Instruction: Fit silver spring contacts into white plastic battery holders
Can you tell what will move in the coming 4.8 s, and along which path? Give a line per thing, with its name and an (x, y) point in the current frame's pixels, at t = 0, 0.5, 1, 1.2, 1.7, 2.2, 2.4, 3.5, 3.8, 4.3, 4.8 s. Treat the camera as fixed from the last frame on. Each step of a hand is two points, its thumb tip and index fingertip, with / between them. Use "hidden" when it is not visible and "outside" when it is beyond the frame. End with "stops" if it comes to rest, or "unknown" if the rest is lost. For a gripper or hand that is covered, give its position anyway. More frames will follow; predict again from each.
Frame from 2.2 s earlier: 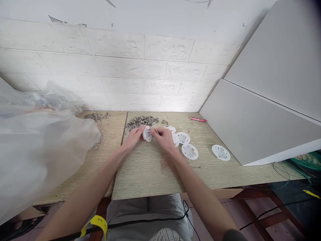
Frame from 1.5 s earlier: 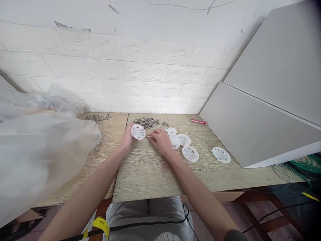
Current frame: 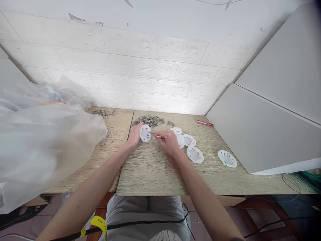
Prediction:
thin wooden stick: (159, 137) (158, 136) (158, 137) (157, 138) (156, 140) (157, 136) (156, 136) (154, 141) stops
left hand: (143, 122)/(141, 131) (144, 121)/(143, 130) (146, 124)/(143, 132) (145, 126)/(142, 133) (145, 128)/(147, 135) (145, 125)/(144, 131) (145, 125)/(143, 131) (147, 128)/(146, 136) stops

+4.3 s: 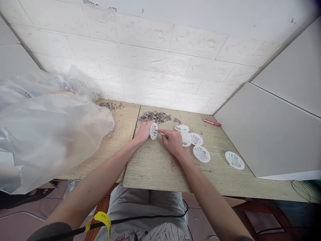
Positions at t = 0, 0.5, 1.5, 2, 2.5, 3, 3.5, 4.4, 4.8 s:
white round battery holder: (154, 131) (154, 131) (154, 130) (155, 132) (157, 128) (163, 128) stops
thin wooden stick: (163, 135) (161, 136) (162, 134) (159, 134) (167, 129) (174, 124) (172, 126) stops
left hand: (153, 122)/(152, 129) (154, 124)/(152, 130) (154, 122)/(154, 130) (153, 124)/(153, 131) (157, 122)/(159, 128) (163, 126)/(161, 124) (163, 127)/(162, 128) (162, 126)/(157, 127) (161, 126)/(156, 127)
right hand: (163, 133)/(157, 133) (164, 135)/(158, 133) (164, 134)/(158, 132) (162, 135)/(157, 135) (164, 127)/(165, 135) (166, 123)/(169, 132) (165, 124)/(168, 132) stops

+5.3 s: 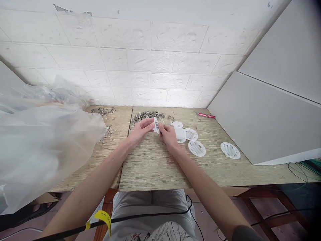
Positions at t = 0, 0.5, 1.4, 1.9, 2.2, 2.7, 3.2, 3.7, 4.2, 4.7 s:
white round battery holder: (156, 126) (155, 125) (156, 126) (156, 127) (156, 127) (155, 127) (149, 119) (157, 123) (157, 128) (153, 135)
thin wooden stick: (164, 124) (160, 124) (161, 126) (161, 126) (161, 127) (161, 127) (156, 130) (162, 127) (169, 123) (162, 129)
left hand: (155, 124)/(156, 120) (153, 122)/(154, 119) (155, 123)/(155, 124) (156, 124)/(155, 124) (156, 124)/(155, 124) (155, 122)/(154, 123) (146, 118)/(145, 114) (155, 130)/(156, 118) (153, 125)/(154, 119) (151, 130)/(152, 129)
right hand: (158, 123)/(161, 133) (161, 124)/(161, 129) (159, 126)/(161, 131) (159, 126)/(163, 131) (158, 127)/(163, 132) (157, 126)/(162, 132) (156, 129)/(154, 131) (166, 116)/(161, 125) (161, 122)/(160, 124) (156, 127)/(151, 128)

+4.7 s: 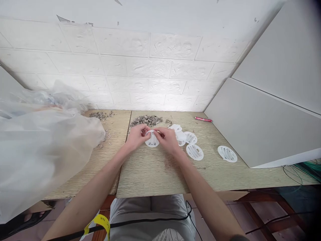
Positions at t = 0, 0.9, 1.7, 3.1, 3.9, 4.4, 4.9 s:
white round battery holder: (152, 139) (145, 167) (148, 168) (230, 154) (227, 151) stops
white round battery holder: (181, 137) (181, 137) (181, 137) (181, 137) (181, 137) (167, 123) (144, 129)
thin wooden stick: (160, 133) (163, 131) (165, 130) (251, 156) hidden hidden hidden
left hand: (150, 134)/(150, 133) (144, 162)/(146, 164) (150, 159)/(152, 161) (151, 136)/(153, 135) (150, 138)/(154, 138) (149, 130)/(152, 128) (146, 125)/(144, 125)
right hand: (154, 131)/(150, 132) (159, 130)/(155, 132) (160, 128)/(158, 123) (236, 155)/(240, 154) (198, 135)/(200, 133) (163, 124)/(168, 118) (151, 116)/(150, 127)

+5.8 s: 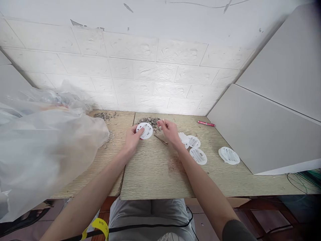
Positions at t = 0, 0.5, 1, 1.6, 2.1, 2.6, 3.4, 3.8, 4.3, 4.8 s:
white round battery holder: (144, 131) (144, 131) (143, 128) (145, 128) (145, 128) (147, 129) (151, 138) stops
thin wooden stick: (165, 123) (182, 128) (171, 124) (163, 131) (157, 131) (160, 128) (157, 133) stops
left hand: (147, 127)/(145, 127) (146, 127)/(145, 127) (146, 125)/(145, 127) (148, 132)/(145, 126) (147, 131)/(144, 125) (148, 131)/(143, 124) (153, 131)/(153, 133) (153, 131)/(152, 137) (154, 130)/(151, 137) (152, 131)/(149, 139)
right hand: (160, 120)/(157, 125) (174, 115)/(159, 115) (168, 120)/(173, 121) (172, 116)/(169, 124) (156, 130)/(156, 133) (155, 131)/(154, 131) (156, 132)/(150, 133) (156, 132)/(150, 135) (153, 132)/(152, 134) (153, 132)/(155, 136)

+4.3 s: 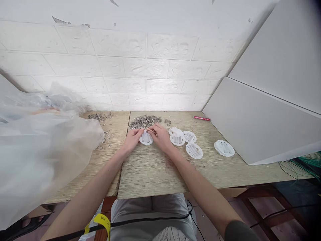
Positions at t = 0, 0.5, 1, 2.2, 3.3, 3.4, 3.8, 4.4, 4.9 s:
white round battery holder: (146, 137) (146, 138) (146, 137) (140, 132) (140, 134) (140, 133) (141, 134) (141, 134) (144, 135)

